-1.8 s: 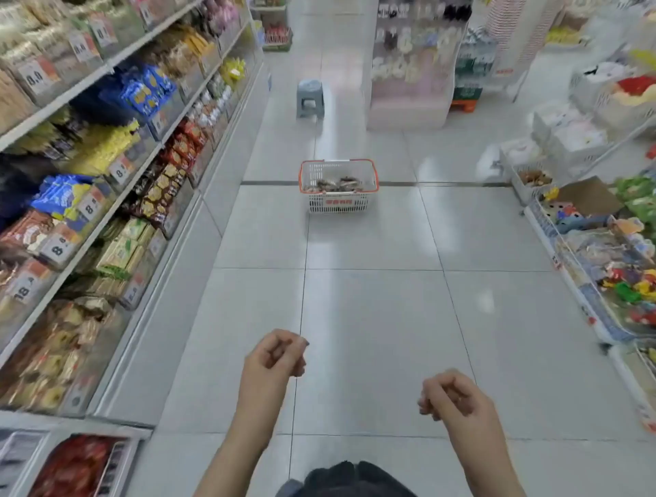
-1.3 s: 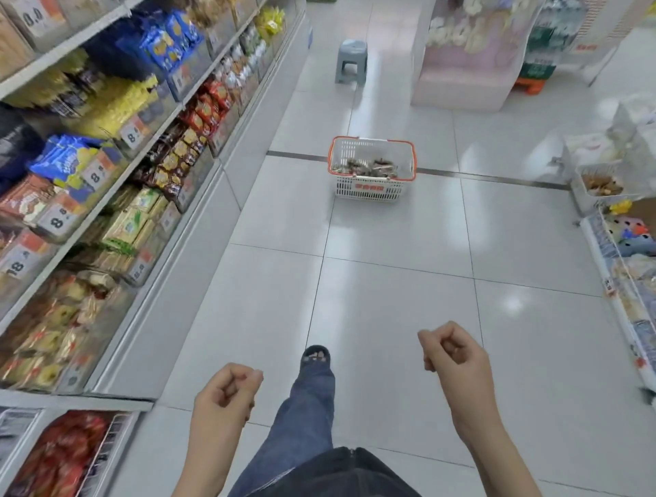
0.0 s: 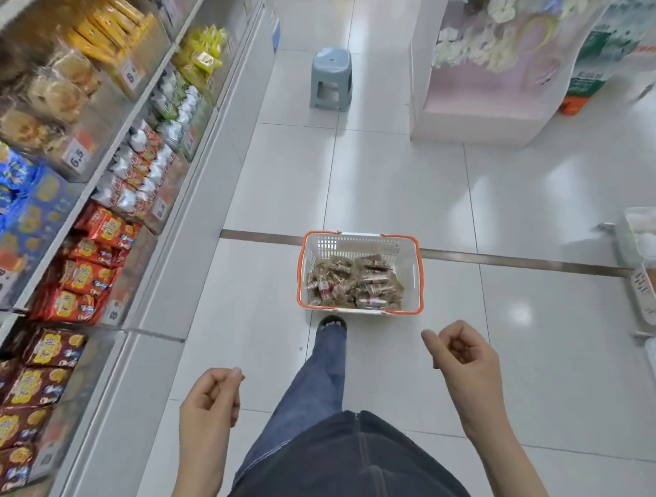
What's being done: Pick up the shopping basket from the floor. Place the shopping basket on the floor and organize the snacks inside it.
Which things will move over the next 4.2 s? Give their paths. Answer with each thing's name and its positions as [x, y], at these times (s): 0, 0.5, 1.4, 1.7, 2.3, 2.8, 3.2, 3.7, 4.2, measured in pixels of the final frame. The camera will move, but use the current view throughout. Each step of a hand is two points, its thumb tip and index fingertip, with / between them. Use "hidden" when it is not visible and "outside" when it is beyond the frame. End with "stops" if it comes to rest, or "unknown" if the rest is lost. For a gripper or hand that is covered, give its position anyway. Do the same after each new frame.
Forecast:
white shopping basket with orange handles: [360, 274] [360, 274] [365, 276] [354, 261] [320, 113] [297, 24] outside outside outside
left hand: [237, 371]/[242, 383] [289, 209]/[286, 211] [305, 268]/[303, 272] [291, 247]/[291, 251] [236, 95]/[224, 98] [215, 8]/[211, 10] outside outside outside
right hand: [423, 334]/[440, 355] [415, 236]/[424, 234] [407, 279]/[418, 279] [405, 258]/[416, 258] [396, 96]/[403, 102] [367, 1]/[374, 8] outside outside outside

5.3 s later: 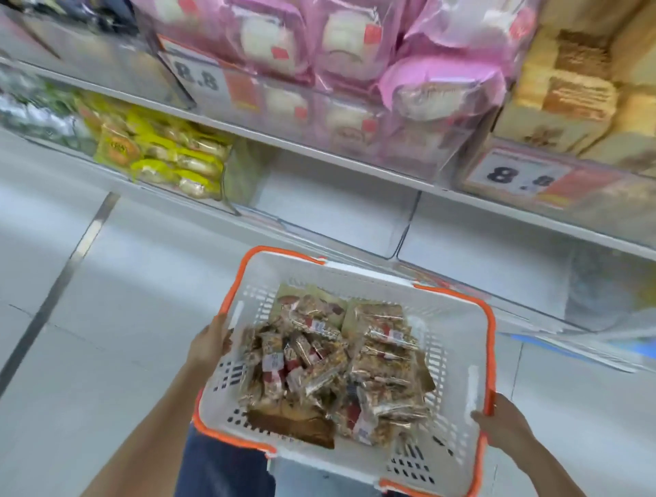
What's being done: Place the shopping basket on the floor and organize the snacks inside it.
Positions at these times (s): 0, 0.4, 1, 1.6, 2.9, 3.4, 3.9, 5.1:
white shopping basket with orange handles: [348, 374] [347, 342] [344, 345] [349, 351] stops
left hand: [219, 312]/[231, 340] [253, 298]/[254, 308] [258, 295]/[254, 302] [270, 312]/[267, 308] [331, 344]/[326, 319] [311, 343]/[307, 308] [312, 348]/[295, 310] [306, 352]/[297, 318]
right hand: [473, 415]/[480, 410] [435, 401]/[442, 401] [427, 371]/[433, 366] [439, 369]/[452, 369] [322, 361]/[326, 323] [337, 352]/[333, 319] [383, 362]/[396, 333] [357, 399]/[351, 368]

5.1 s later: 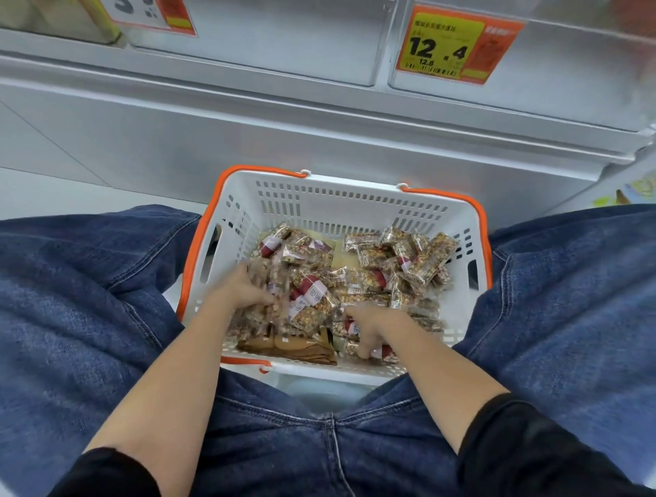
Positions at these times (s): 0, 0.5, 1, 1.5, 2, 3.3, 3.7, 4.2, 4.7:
clear-wrapped nut bar with red label: [364, 333] [427, 207] [386, 229] stops
handful of wrapped nut bars: [308, 297] [303, 296] [313, 292] [289, 283] [304, 269] [393, 285] [393, 285] hidden hidden
handful of wrapped nut bars: hidden hidden hidden hidden hidden [285, 300] [297, 299] [315, 272] [362, 293]
left hand: [272, 306]/[252, 266] [301, 273]/[267, 266] [319, 298]/[271, 264] [293, 302]/[275, 282] [292, 256]/[315, 263] [276, 297]/[268, 294] [284, 301]/[282, 304] [304, 273]/[297, 257] [339, 299]/[347, 280]
right hand: [364, 355]/[344, 318] [422, 231]/[427, 179] [385, 264]/[388, 229] [283, 286]/[302, 272] [289, 278]/[304, 251] [268, 320]/[301, 264] [277, 289]/[307, 266] [292, 278]/[307, 228] [407, 345]/[407, 262]

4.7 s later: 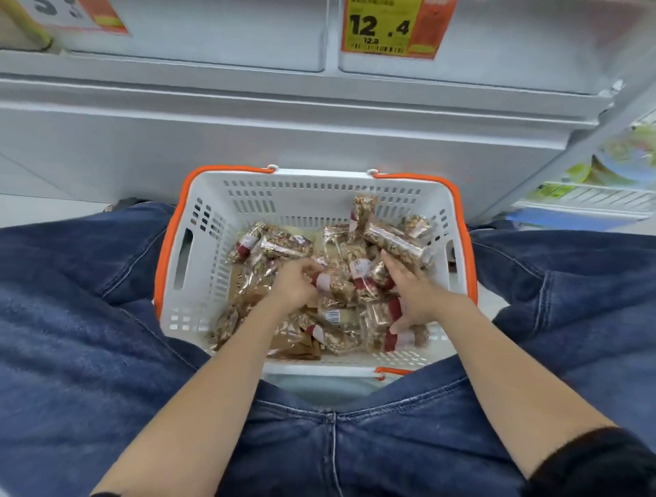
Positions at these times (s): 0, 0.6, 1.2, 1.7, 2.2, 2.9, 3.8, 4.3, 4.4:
handful of wrapped nut bars: [343, 284] [366, 267] [366, 267] hidden hidden hidden hidden hidden hidden
bunch of wrapped nut bars: [270, 244] [258, 246] [272, 248] [281, 219] [393, 262] [394, 255] hidden hidden hidden
clear-wrapped nut bar with red label: hidden hidden hidden hidden [226, 322] [227, 319] [374, 202] [420, 242] [420, 242]
left hand: [318, 293]/[325, 273] [244, 294]/[228, 247] [274, 263]/[247, 219] [279, 246]/[240, 198] [389, 328]/[403, 277] [243, 340]/[235, 311] [242, 326]/[235, 318] [248, 342]/[239, 339] [248, 340]/[242, 338]
right hand: [390, 332]/[383, 250] [296, 296]/[268, 236] [293, 278]/[278, 221] [301, 238]/[294, 201] [386, 251]/[392, 220] [283, 330]/[271, 290] [376, 233]/[358, 204] [323, 264]/[297, 258] [319, 268]/[296, 261]

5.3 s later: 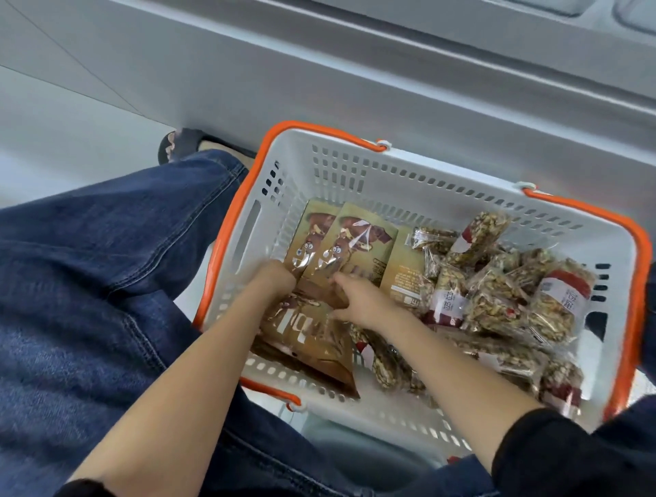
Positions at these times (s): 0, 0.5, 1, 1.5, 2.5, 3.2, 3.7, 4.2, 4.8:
pair of brown Sablé pouches: [343, 248] [344, 246] [343, 242] [329, 234] [322, 238] [331, 203] [350, 203] [325, 207] [325, 207]
brown Sablé pouch: [407, 273] [407, 273] [407, 273] [407, 273] [402, 272] [320, 268] [344, 259] [346, 278] [346, 278]
brown Sablé pouch: hidden hidden hidden [401, 357] [401, 357] [401, 357] [401, 357] [401, 357] [413, 324]
clear-wrapped nut bar with red label: hidden hidden hidden [434, 358] [434, 358] [434, 358] [386, 308] [415, 292] [491, 277]
left hand: [285, 282]/[283, 282] [286, 288]/[295, 277] [294, 280]/[308, 248] [311, 205]/[291, 214] [290, 240]/[317, 201] [306, 202]/[314, 196] [297, 243]/[324, 192] [346, 287]/[356, 285] [390, 272]/[392, 279]
right hand: [330, 313]/[330, 281] [321, 293]/[323, 273] [341, 308]/[335, 293] [371, 213]/[364, 180] [382, 295]/[377, 296] [375, 234]/[375, 243] [372, 306]/[389, 264] [435, 306]/[401, 293] [496, 294]/[459, 280]

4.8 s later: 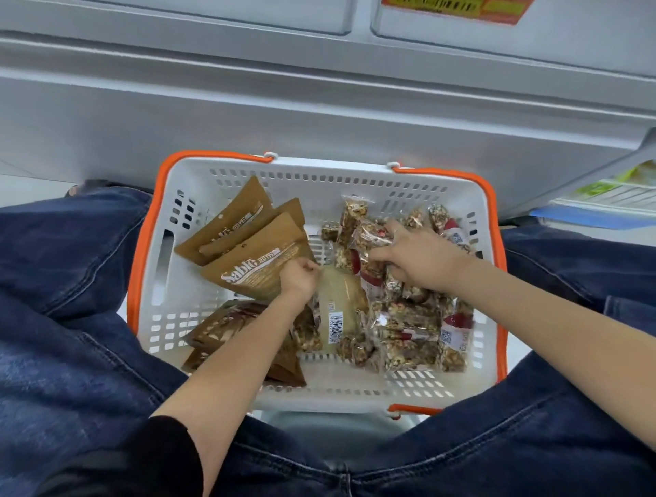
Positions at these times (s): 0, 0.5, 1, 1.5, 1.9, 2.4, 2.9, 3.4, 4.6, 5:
brown Sablé pouch: [340, 304] [271, 255] [315, 232] [294, 259] [260, 263] [266, 261] [266, 261] [266, 261] hidden hidden
brown Sablé pouch: hidden [328, 306] [328, 306] [328, 306] [328, 306] [328, 306] [328, 305] [327, 306] [283, 255] [260, 267]
clear-wrapped nut bar with red label: [305, 328] [305, 328] [305, 328] [265, 310] [164, 309] [357, 233] [383, 228] [383, 228] hidden hidden
left hand: [318, 267]/[320, 273] [217, 219]/[218, 230] [213, 287]/[228, 290] [253, 318]/[247, 292] [154, 292]/[119, 298] [339, 250]/[322, 210] [301, 298]/[306, 283] [312, 296]/[309, 273] [230, 219]/[242, 236] [178, 275]/[179, 281]
right hand: [397, 258]/[368, 256] [339, 258]/[328, 227] [358, 196]/[360, 211] [335, 229]/[340, 244] [271, 291]/[255, 293] [367, 242]/[348, 201] [408, 257]/[391, 224] [406, 265]/[389, 231] [349, 249]/[341, 225] [273, 230]/[269, 240]

